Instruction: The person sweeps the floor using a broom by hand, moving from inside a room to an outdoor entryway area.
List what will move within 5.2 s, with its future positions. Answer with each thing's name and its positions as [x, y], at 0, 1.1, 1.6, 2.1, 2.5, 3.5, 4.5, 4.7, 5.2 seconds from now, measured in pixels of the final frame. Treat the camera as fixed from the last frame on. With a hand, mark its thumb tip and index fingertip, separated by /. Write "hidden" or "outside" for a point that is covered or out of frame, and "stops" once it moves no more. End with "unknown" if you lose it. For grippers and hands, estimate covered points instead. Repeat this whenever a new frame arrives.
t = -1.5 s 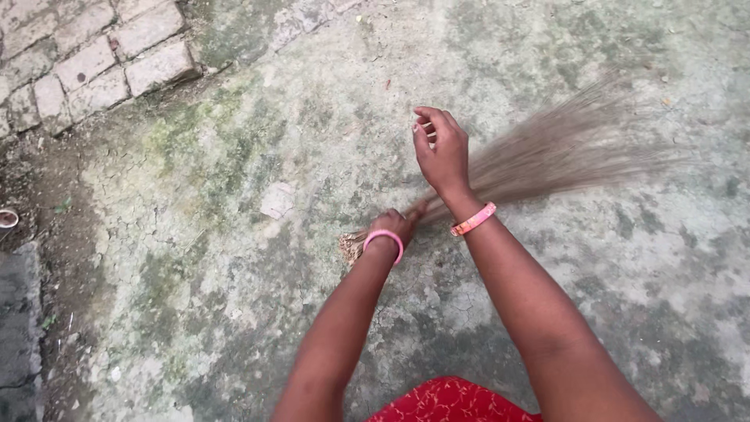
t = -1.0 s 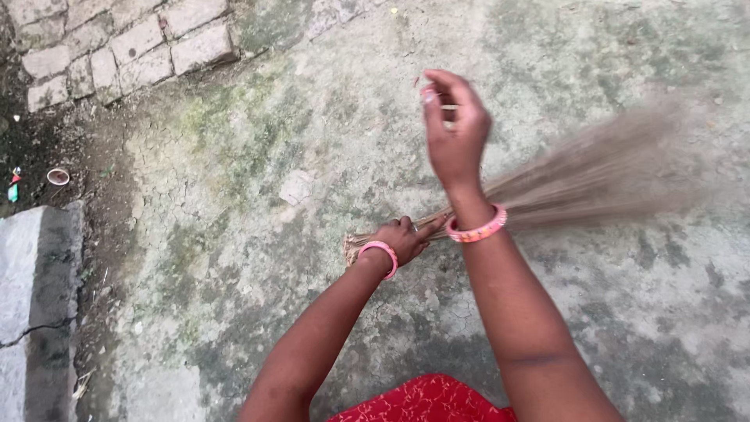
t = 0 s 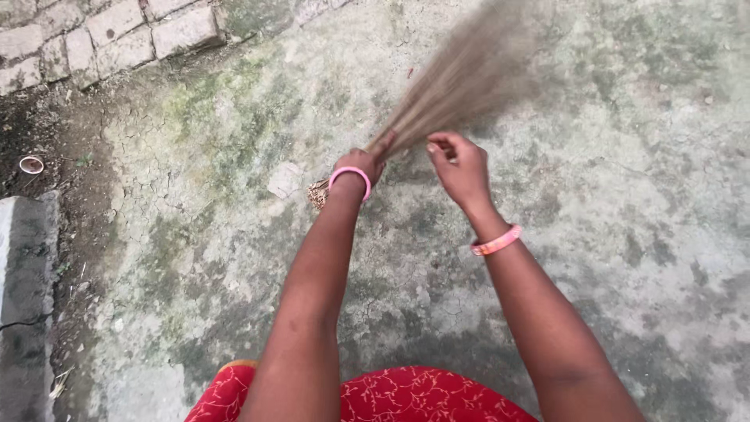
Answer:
brown stick hand broom: [428, 103] [366, 127] [385, 103] [337, 138] [366, 81] [263, 56] [296, 64] [353, 32] [389, 33]
left hand: [380, 168]/[392, 140] [305, 166]/[318, 140] [324, 120]/[338, 107] [311, 124]/[301, 114] [296, 111]/[289, 98] [273, 74]/[271, 61] [344, 96]/[331, 87] [353, 105]/[342, 95] [357, 107]/[344, 94]
right hand: [427, 146]/[427, 135] [394, 203]/[397, 199] [374, 187]/[408, 148] [390, 203]/[388, 176] [384, 155]/[395, 118] [314, 129]/[319, 99] [351, 109]/[345, 83] [396, 93]/[394, 65] [432, 96]/[429, 68]

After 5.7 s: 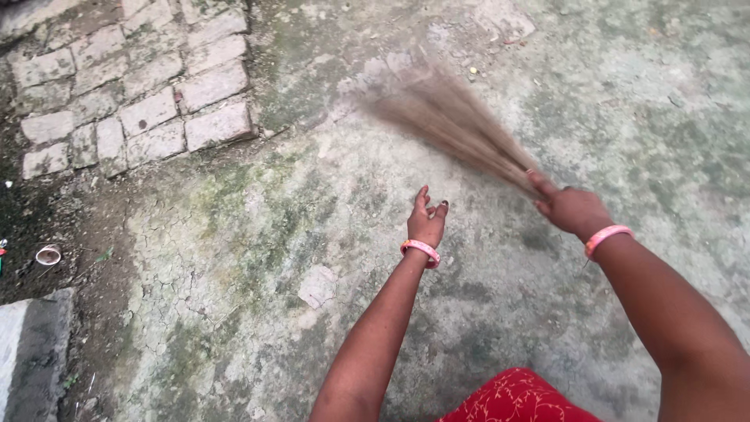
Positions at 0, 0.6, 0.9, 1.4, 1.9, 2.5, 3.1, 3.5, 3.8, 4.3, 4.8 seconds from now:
brown stick hand broom: [478, 143] [523, 164] [488, 117] [488, 101] [430, 113] [430, 83] [367, 90] [461, 70] [426, 128] [453, 125] [418, 67]
left hand: [444, 204]/[422, 185] [434, 194]/[427, 181] [420, 201]/[413, 187] [423, 184]/[417, 171] [416, 163]/[411, 153] [400, 167]/[395, 165] [379, 162]/[365, 151] [390, 147]/[390, 113] [371, 154]/[390, 136] [384, 151]/[398, 133] [371, 121]/[384, 93]
right hand: [533, 205]/[525, 175] [605, 219]/[596, 195] [556, 195]/[549, 163] [513, 168]/[514, 133] [480, 173]/[468, 135] [435, 151]/[448, 115] [399, 154]/[406, 134] [396, 111]/[402, 83] [389, 134]/[394, 108] [379, 140]/[384, 115] [399, 146]/[404, 127]

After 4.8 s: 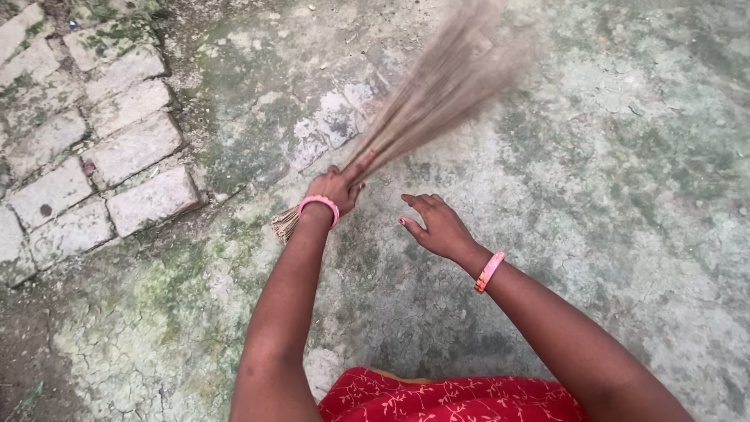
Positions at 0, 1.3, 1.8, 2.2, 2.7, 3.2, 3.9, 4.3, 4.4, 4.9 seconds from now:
brown stick hand broom: [404, 123] [564, 115] [496, 116] [481, 129] [423, 106] [434, 77] [470, 43] [515, 106] [527, 68] [409, 90]
left hand: [358, 188]/[369, 155] [393, 134]/[402, 116] [380, 138]/[390, 124] [373, 135]/[382, 124] [334, 139]/[349, 127] [295, 98]/[305, 87] [366, 85]/[376, 85] [435, 88]/[446, 98] [430, 85]/[440, 95] [415, 74]/[427, 84]
right hand: [403, 222]/[404, 197] [462, 165]/[510, 169] [459, 177]/[483, 157] [439, 177]/[467, 165] [391, 153]/[411, 142] [414, 131]/[417, 134] [518, 121]/[532, 88] [589, 138]/[582, 111] [591, 112]/[591, 81] [482, 107]/[470, 84]

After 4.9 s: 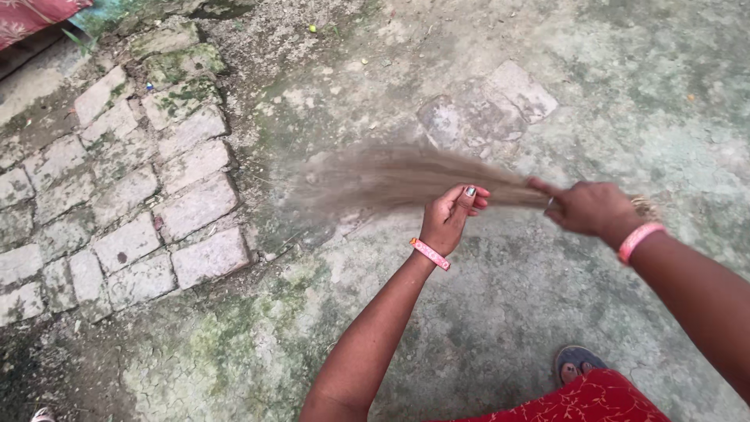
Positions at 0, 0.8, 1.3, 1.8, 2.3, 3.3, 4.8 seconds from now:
brown stick hand broom: [463, 182] [441, 115] [427, 133] [358, 157] [348, 137] [417, 56] [452, 49]
left hand: [471, 191]/[484, 196] [398, 187]/[416, 192] [383, 177]/[399, 180] [382, 182]/[386, 185] [379, 164]/[369, 164] [413, 124]/[412, 133] [392, 109]/[397, 81]
right hand: [545, 212]/[532, 181] [485, 173]/[482, 137] [479, 170]/[470, 142] [431, 186]/[421, 162] [404, 167]/[399, 148] [433, 117]/[439, 112] [407, 120]/[405, 111]

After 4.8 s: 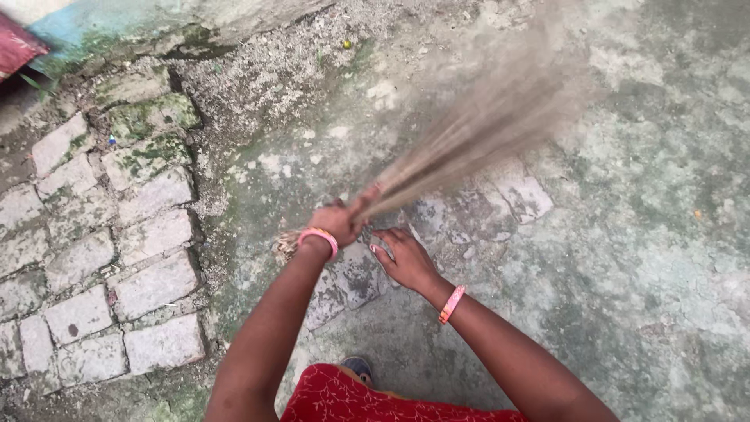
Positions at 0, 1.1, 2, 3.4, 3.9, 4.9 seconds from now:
brown stick hand broom: [434, 162] [437, 124] [442, 93] [453, 68] [463, 80] [509, 112]
left hand: [363, 221]/[371, 190] [416, 175]/[409, 149] [439, 133]/[439, 141] [526, 143]/[530, 142] [499, 128]/[508, 144] [476, 168]/[469, 169]
right hand: [376, 247]/[375, 231] [406, 223]/[414, 206] [414, 135]/[413, 139] [517, 136]/[524, 108] [488, 132]/[502, 113] [461, 170]/[471, 167]

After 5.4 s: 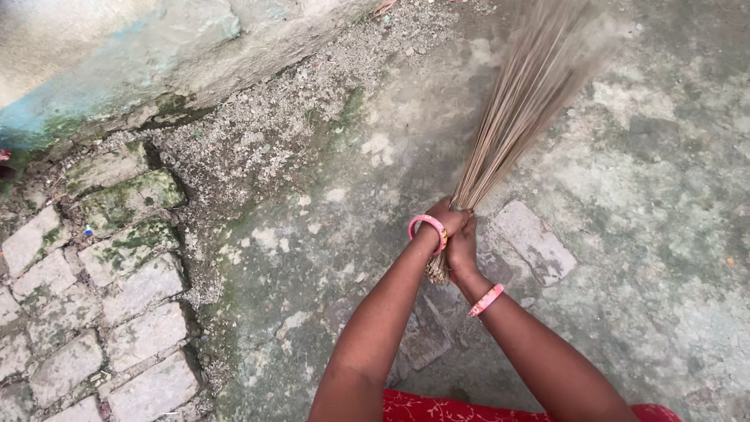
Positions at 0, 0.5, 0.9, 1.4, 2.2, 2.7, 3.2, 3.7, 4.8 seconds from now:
brown stick hand broom: [498, 147] [506, 157] [489, 152] [493, 161] [491, 131] [447, 139] [365, 143] [468, 178] [562, 104]
left hand: [465, 211]/[449, 200] [471, 217]/[458, 207] [461, 231]/[449, 217] [461, 227]/[447, 211] [470, 204]/[461, 182] [419, 224]/[406, 192] [339, 211]/[332, 173] [437, 223]/[437, 221] [465, 174]/[467, 163]
right hand: [453, 217]/[454, 208] [457, 218]/[460, 210] [445, 235]/[447, 230] [450, 224]/[443, 222] [458, 200]/[457, 194] [412, 250]/[420, 227] [414, 254]/[412, 248] [441, 225]/[434, 227] [549, 153]/[569, 131]

